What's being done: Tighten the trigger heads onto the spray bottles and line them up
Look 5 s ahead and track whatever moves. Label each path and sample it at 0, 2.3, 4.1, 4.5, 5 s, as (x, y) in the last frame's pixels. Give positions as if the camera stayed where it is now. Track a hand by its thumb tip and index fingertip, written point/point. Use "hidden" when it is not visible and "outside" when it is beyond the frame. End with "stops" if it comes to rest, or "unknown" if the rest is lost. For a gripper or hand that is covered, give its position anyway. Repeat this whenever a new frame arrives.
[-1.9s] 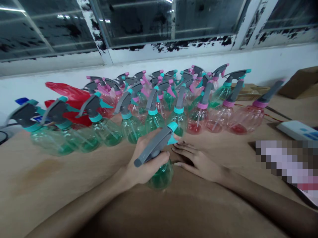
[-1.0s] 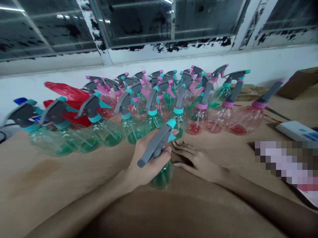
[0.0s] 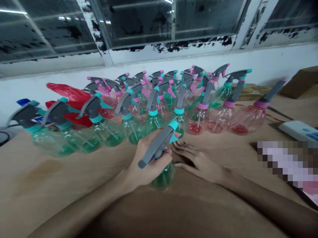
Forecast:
green spray bottle with grey and teal trigger: (160, 165) (16, 209) (4, 149) (16, 145) (16, 145)
green spray bottle with grey and teal trigger: (44, 136) (44, 136) outside (35, 201) (133, 175)
left hand: (168, 149)/(173, 149) (21, 206)/(23, 190) (6, 153)/(4, 147) outside/(15, 190) (133, 187)/(131, 157)
right hand: (179, 167)/(172, 149) (30, 235)/(41, 183) outside (22, 194)/(46, 179) (141, 166)/(132, 124)

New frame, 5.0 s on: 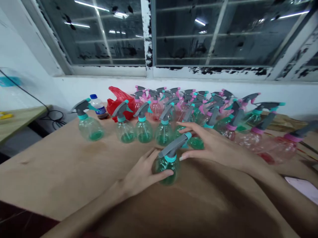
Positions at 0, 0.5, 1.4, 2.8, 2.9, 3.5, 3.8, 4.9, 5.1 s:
green spray bottle with grey and teal trigger: (169, 165) (185, 165) (179, 160) stops
left hand: (171, 172)/(170, 151) (192, 173)/(187, 152) (195, 148)/(198, 142) (192, 146)/(192, 147) (191, 146)/(191, 149) (185, 151)/(197, 142) stops
right hand: (183, 157)/(178, 126) (185, 195)/(187, 153) (188, 183)/(185, 155) (205, 176)/(197, 162) stops

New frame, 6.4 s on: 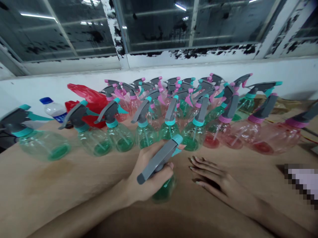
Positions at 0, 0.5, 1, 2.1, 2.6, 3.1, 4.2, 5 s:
left hand: (170, 164)/(182, 156) (167, 164)/(183, 155) (167, 166)/(185, 149) (167, 167)/(185, 150) (168, 161)/(178, 157) (168, 161)/(180, 145) (171, 158)/(180, 143) (169, 160)/(180, 149)

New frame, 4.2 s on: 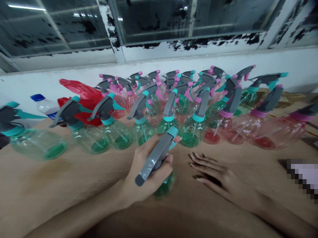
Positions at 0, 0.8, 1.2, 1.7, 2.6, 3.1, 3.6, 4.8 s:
left hand: (169, 157)/(179, 140) (168, 158)/(179, 147) (168, 158)/(176, 155) (170, 156)/(179, 140) (172, 156)/(179, 142) (172, 157)/(181, 142) (170, 158)/(183, 147) (171, 155)/(177, 151)

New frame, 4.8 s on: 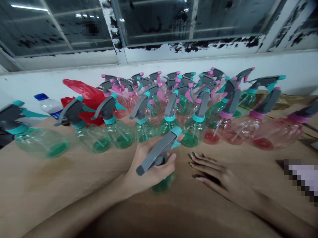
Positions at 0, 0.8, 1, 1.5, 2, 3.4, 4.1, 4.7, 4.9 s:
green spray bottle with grey and teal trigger: (161, 168) (160, 172) (158, 171) (142, 178) (55, 190) (67, 142) (64, 137) stops
green spray bottle with grey and teal trigger: (89, 134) (89, 134) (89, 134) (89, 134) (89, 134) (85, 141) (70, 185) (150, 182) (167, 179)
left hand: (171, 154)/(177, 149) (176, 168)/(171, 139) (170, 174)/(167, 145) (151, 185)/(147, 162) (59, 190)/(58, 171) (69, 140)/(62, 134) (77, 193)/(67, 167) (152, 212)/(140, 175) (177, 211)/(164, 172)

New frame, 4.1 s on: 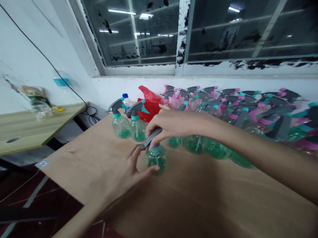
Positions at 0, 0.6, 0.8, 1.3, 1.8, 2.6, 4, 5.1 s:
green spray bottle with grey and teal trigger: (157, 157) (208, 179) (223, 184) (233, 188) (231, 178) hidden (229, 177) (229, 177)
left hand: (155, 164)/(149, 144) (222, 203)/(209, 169) (251, 213)/(232, 174) (296, 204)/(284, 163) (251, 169)/(273, 154) unknown
right hand: (151, 146)/(156, 145) (250, 186)/(233, 148) (251, 223)/(233, 164) (244, 227)/(227, 166) (245, 200)/(238, 166) (248, 193)/(240, 169) (249, 194)/(241, 169) (249, 193)/(240, 172)

